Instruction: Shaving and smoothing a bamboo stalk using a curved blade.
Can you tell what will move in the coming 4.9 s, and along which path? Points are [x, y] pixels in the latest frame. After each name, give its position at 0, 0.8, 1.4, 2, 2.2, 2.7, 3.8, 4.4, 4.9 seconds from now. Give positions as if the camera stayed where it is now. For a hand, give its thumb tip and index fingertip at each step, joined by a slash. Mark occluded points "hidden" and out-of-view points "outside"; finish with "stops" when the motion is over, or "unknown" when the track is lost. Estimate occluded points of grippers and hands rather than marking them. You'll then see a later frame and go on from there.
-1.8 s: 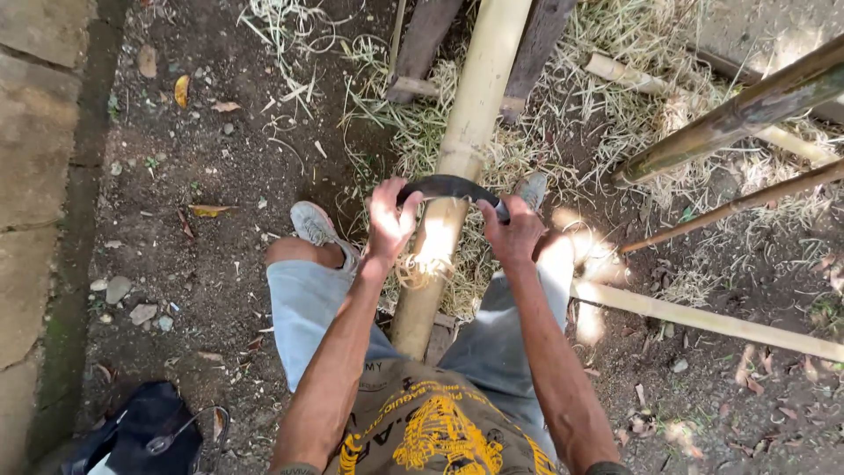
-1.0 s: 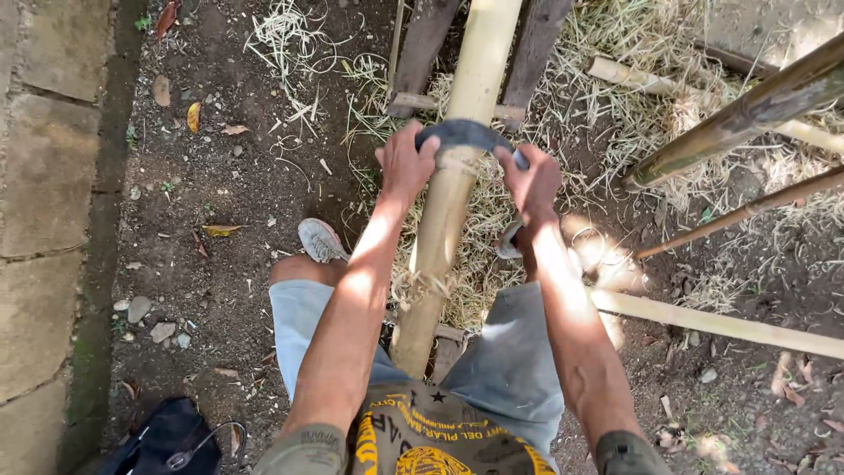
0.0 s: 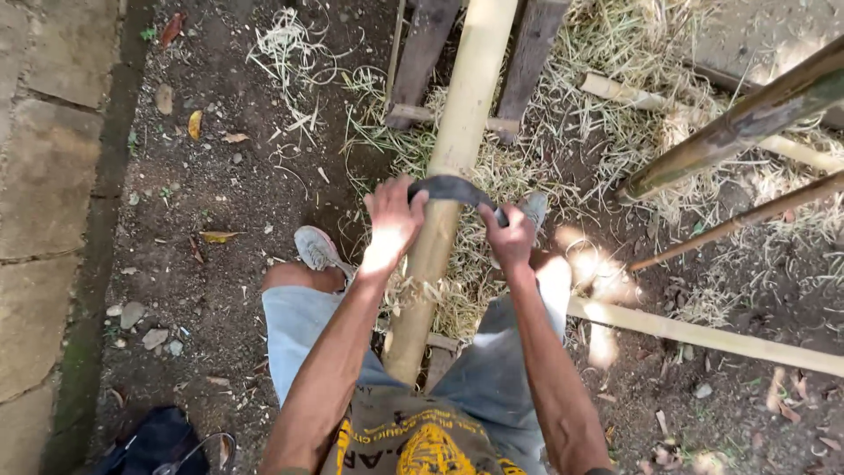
curved dark blade: [452, 187] [455, 172] [450, 270] [454, 168] [453, 177] [447, 263] [443, 274] [441, 184] [424, 262]
left hand: [421, 190]/[409, 182] [427, 178]/[417, 173] [414, 274]/[408, 272] [421, 174]/[416, 177] [418, 184]/[413, 184] [410, 264]/[405, 266] [402, 282]/[398, 273] [406, 194]/[403, 199] [391, 269]/[384, 268]
right hand: [482, 206]/[495, 209] [483, 192]/[493, 199] [471, 285]/[478, 280] [484, 186]/[494, 198] [481, 198]/[491, 200] [475, 276]/[483, 273] [472, 283]/[481, 279] [471, 198]/[491, 202] [454, 281]/[467, 275]

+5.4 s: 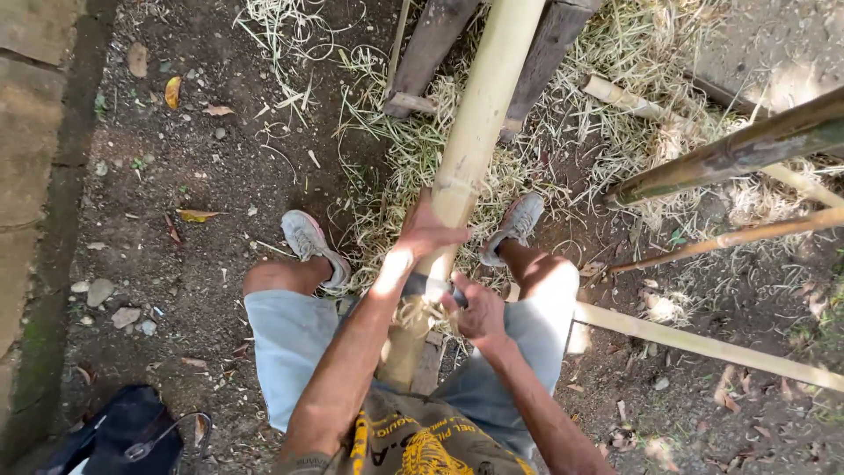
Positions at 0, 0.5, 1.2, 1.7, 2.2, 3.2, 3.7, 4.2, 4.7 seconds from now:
curved dark blade: [429, 288] [423, 273] [457, 156] [448, 193] [434, 230] [468, 176] [450, 245] [472, 160] [457, 223]
left hand: [467, 236]/[434, 193] [449, 246]/[438, 221] [425, 168]/[421, 175] [414, 202]/[411, 210] [401, 245]/[396, 246] [440, 185]/[430, 186] [414, 247]/[409, 252] [443, 170]/[431, 162] [420, 232]/[416, 218]
right hand: [439, 297]/[456, 289] [449, 285]/[459, 271] [490, 170]/[502, 178] [485, 211]/[499, 215] [465, 246]/[485, 241] [502, 196]/[510, 196] [479, 263]/[495, 260] [504, 178]/[511, 187] [488, 243]/[497, 238]

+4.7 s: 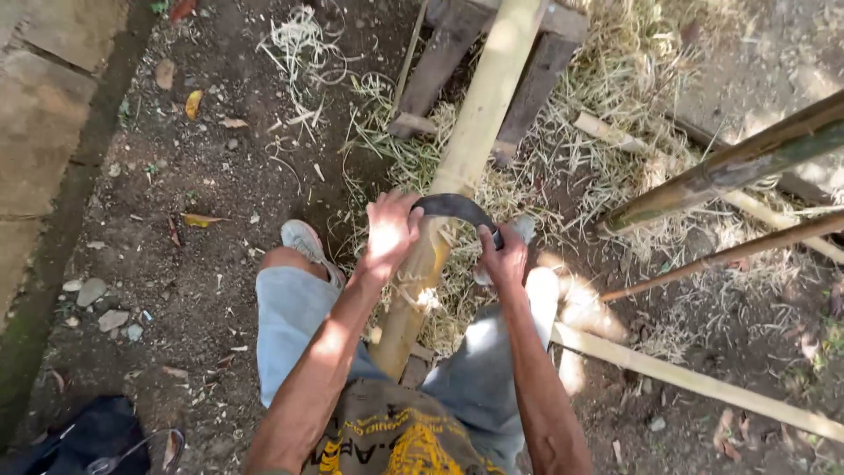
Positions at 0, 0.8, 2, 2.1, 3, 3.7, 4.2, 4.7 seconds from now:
curved dark blade: [455, 206] [454, 204] [438, 243] [430, 274] [432, 284] [455, 199] [446, 245] [453, 212]
left hand: [419, 209]/[416, 197] [422, 207]/[416, 204] [403, 243]/[400, 240] [399, 274]/[397, 273] [401, 277]/[400, 281] [420, 200]/[417, 203] [408, 248]/[404, 250] [417, 213]/[414, 214]
right hand: [483, 229]/[492, 227] [471, 221]/[488, 227] [456, 254]/[484, 241] [443, 283]/[461, 283] [447, 294]/[465, 297] [469, 212]/[488, 223] [470, 254]/[477, 253] [479, 225]/[490, 228]

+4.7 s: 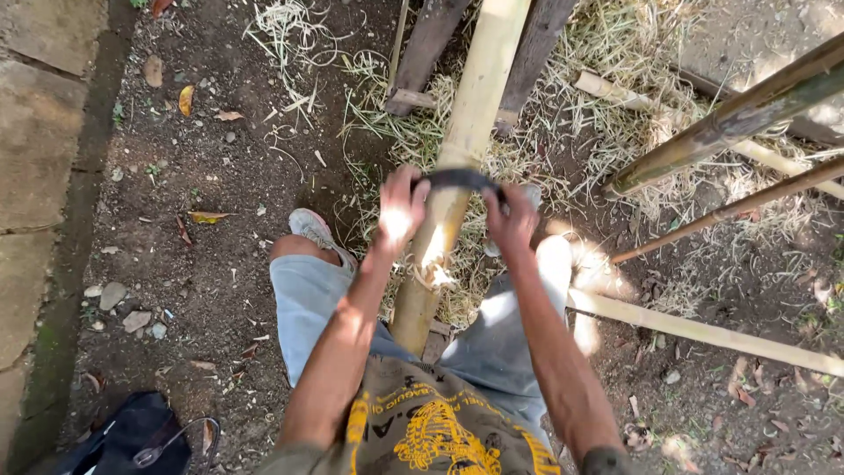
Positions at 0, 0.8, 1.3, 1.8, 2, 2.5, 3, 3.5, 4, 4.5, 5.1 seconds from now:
curved dark blade: [459, 178] [467, 154] [453, 242] [483, 122] [475, 153] [487, 144] [474, 192] [490, 150] [480, 185] [470, 241] [461, 226]
left hand: [422, 182]/[419, 184] [432, 158]/[424, 159] [417, 253]/[413, 247] [450, 127]/[440, 131] [442, 157]/[434, 162] [457, 146]/[446, 145] [446, 192]/[435, 190] [465, 149]/[460, 148] [452, 185]/[443, 181] [443, 238]/[434, 239] [436, 222]/[431, 223]
right hand: [486, 190]/[497, 192] [500, 176]/[509, 190] [481, 253]/[489, 260] [513, 141]/[518, 147] [504, 177]/[512, 178] [514, 160]/[511, 165] [496, 210]/[501, 208] [497, 161]/[509, 171] [486, 195]/[506, 195] [471, 249]/[491, 246] [467, 238]/[485, 235]

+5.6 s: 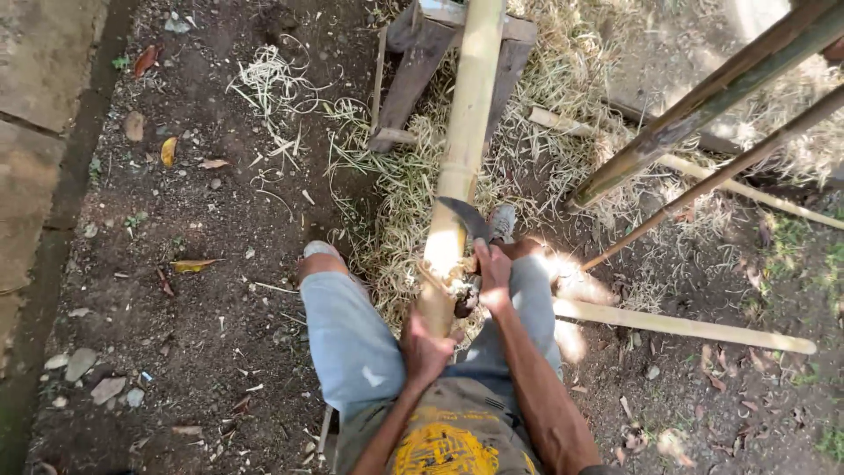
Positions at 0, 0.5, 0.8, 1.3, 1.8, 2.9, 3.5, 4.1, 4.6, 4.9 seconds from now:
curved dark blade: [467, 216] [437, 217] [426, 236] [433, 228] [440, 227] [462, 193] [461, 195] [455, 243] [458, 163] [452, 214]
left hand: [459, 323]/[419, 293] [452, 317]/[422, 298] [447, 331]/[410, 309] [457, 338]/[452, 313] [479, 308]/[450, 295] [438, 199]/[436, 193] [433, 202]/[434, 198] [420, 251]/[421, 254] [433, 176]/[431, 179] [420, 222]/[420, 228]
right hand: [479, 240]/[476, 255] [459, 239]/[463, 245] [449, 252]/[458, 258] [461, 250]/[467, 255] [467, 251]/[469, 253] [472, 201]/[487, 200] [468, 205]/[490, 208] [484, 248]/[493, 239] [489, 167]/[505, 176] [482, 225]/[490, 229]

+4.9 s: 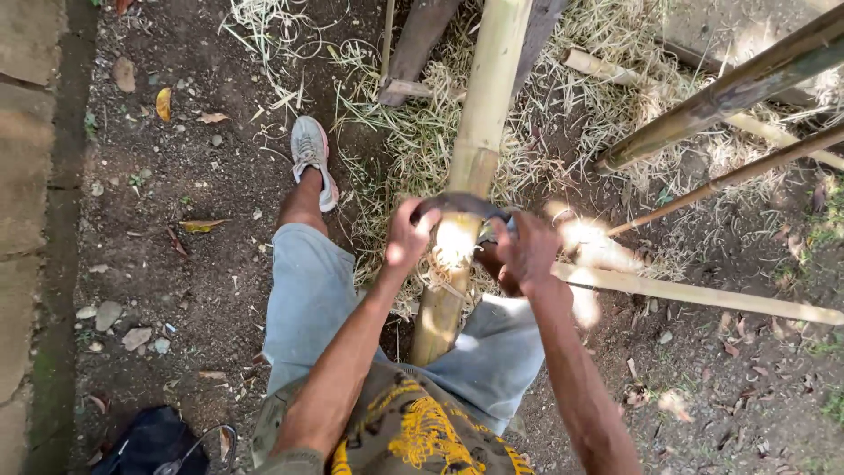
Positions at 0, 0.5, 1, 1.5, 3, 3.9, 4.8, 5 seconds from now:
curved dark blade: [463, 203] [472, 173] [475, 166] [477, 162] [460, 204] [488, 120] [498, 130] [501, 119]
left hand: [428, 211]/[428, 216] [437, 184]/[432, 196] [441, 172]/[436, 179] [443, 173]/[439, 178] [429, 219]/[422, 226] [453, 132]/[443, 135] [463, 140]/[452, 137] [464, 128]/[457, 126]
right hand: [495, 218]/[504, 221] [497, 183]/[515, 192] [507, 177]/[520, 181] [514, 176]/[533, 179] [486, 216]/[507, 214] [517, 135]/[526, 146] [530, 157]/[531, 171] [531, 148]/[538, 168]

